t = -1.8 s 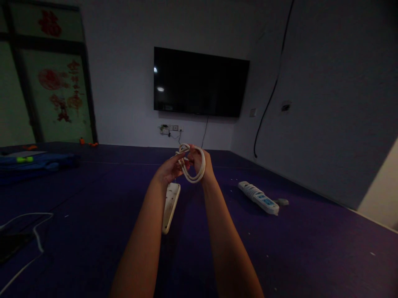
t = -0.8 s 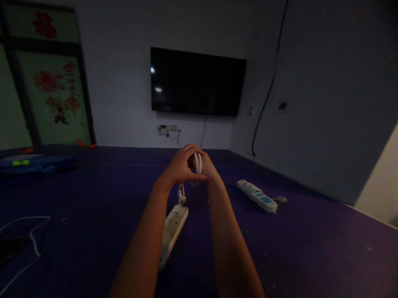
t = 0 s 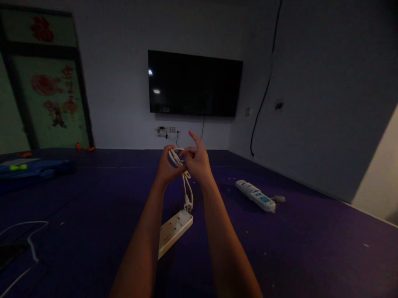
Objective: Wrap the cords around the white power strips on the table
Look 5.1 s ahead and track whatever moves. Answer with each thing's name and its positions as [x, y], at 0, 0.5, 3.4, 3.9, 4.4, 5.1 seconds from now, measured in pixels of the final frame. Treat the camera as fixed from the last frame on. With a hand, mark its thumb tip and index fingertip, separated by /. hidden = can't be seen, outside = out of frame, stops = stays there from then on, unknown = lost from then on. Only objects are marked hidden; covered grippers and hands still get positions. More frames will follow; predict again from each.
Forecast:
white power strip with looped cord: [172, 232] [174, 237] [180, 253] [177, 217] [156, 209] hidden
left hand: [187, 167]/[176, 151] [192, 168]/[180, 153] [140, 221]/[138, 218] [168, 216]/[156, 221] [150, 233]/[143, 210] unknown
right hand: [183, 154]/[188, 132] [197, 137]/[203, 122] [171, 297]/[167, 247] [174, 242]/[168, 215] [158, 235]/[150, 211] [215, 204]/[208, 197]

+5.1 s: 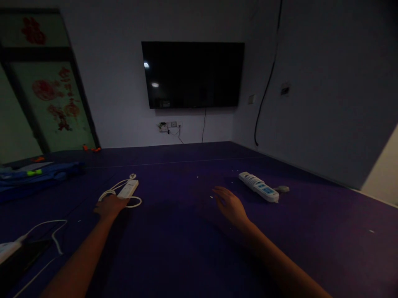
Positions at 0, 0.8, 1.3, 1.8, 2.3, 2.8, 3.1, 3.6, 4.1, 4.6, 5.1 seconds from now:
white power strip with blue sockets: [258, 186] [258, 186] [257, 184] [238, 167] [208, 141] [183, 149] [178, 156] [165, 155] [154, 158] [161, 156] [177, 147]
right hand: [218, 198]/[211, 192] [251, 189]/[259, 181] [248, 190]/[258, 180] unknown

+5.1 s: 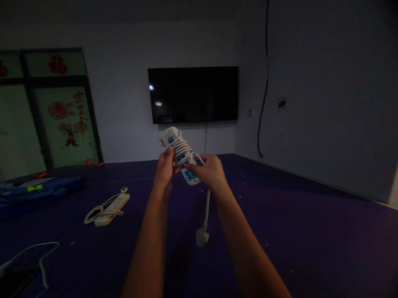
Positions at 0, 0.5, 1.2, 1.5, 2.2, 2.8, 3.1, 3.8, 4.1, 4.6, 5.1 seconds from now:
white power strip with blue sockets: [182, 156] [163, 157] [151, 163] [156, 163] [176, 150] [155, 163] [150, 164] [167, 164] [172, 167] [179, 167] [182, 153]
right hand: [184, 166]/[189, 165] [180, 169]/[180, 164] [191, 165]/[183, 160] [185, 158]/[179, 164] [181, 165]/[186, 147] [170, 166]/[168, 153] [196, 156]/[191, 152] [177, 161]/[177, 153] [180, 175]/[182, 150] [185, 173]/[186, 170] [195, 162]/[196, 154]

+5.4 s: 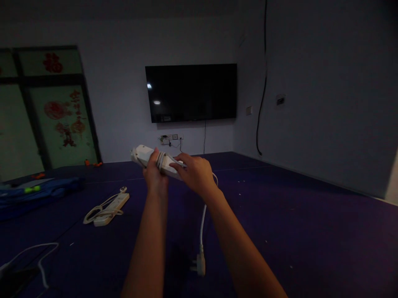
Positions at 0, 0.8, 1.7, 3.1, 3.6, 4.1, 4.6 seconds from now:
white power strip with blue sockets: [160, 162] [170, 166] [178, 156] [176, 167] [179, 168] [184, 153] [174, 162]
left hand: [157, 148]/[154, 154] [169, 154]/[173, 148] [167, 148]/[178, 153] [169, 156]/[179, 144] [174, 158]/[185, 148] [174, 147]/[172, 149] [174, 147]/[177, 152]
right hand: [173, 164]/[176, 161] [178, 172]/[176, 158] [180, 164]/[176, 160] [179, 175]/[179, 160] [181, 176]/[186, 169] [184, 161]/[192, 147] [182, 166]/[177, 153]

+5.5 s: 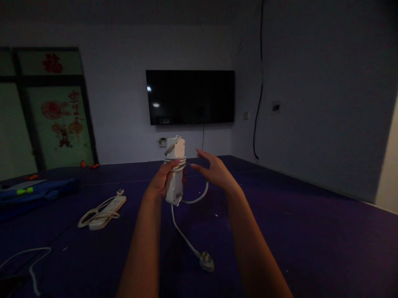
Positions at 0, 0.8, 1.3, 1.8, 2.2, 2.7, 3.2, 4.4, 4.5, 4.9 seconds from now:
white power strip with blue sockets: [175, 170] [186, 166] [202, 152] [165, 161] [166, 167] [179, 172] [172, 174] [185, 160] [184, 158] [169, 167]
left hand: [179, 161]/[184, 167] [186, 162]/[185, 149] [214, 161]/[202, 148] [170, 151]/[167, 152] [164, 153]/[168, 153] [183, 160]/[183, 156] [173, 159]/[179, 153] [178, 151]/[180, 158] [179, 151]/[182, 156] [168, 151]/[168, 156]
right hand: [191, 167]/[196, 149] [184, 175]/[184, 163] [203, 157]/[207, 154] [176, 167]/[169, 158] [200, 154]/[193, 149] [190, 167]/[180, 149] [176, 181]/[171, 162] [187, 167]/[189, 156] [187, 166]/[186, 156] [185, 167]/[181, 156]

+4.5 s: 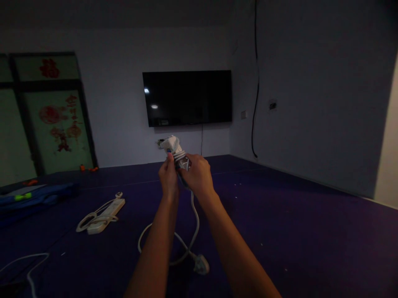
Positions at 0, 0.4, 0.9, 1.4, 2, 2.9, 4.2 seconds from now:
white power strip with blue sockets: [179, 160] [165, 169] [171, 169] [173, 173] [177, 164] [174, 171] [167, 157]
left hand: [173, 153]/[177, 158] [163, 153]/[164, 158] [162, 155]/[178, 153] [164, 156]/[178, 153] [168, 152]/[172, 160] [168, 156]/[183, 155] unknown
right hand: [183, 168]/[182, 157] [181, 169]/[177, 158] [183, 184]/[179, 183] [179, 166]/[178, 175] [177, 165]/[182, 159] [193, 163]/[184, 156] [176, 164]/[169, 151]

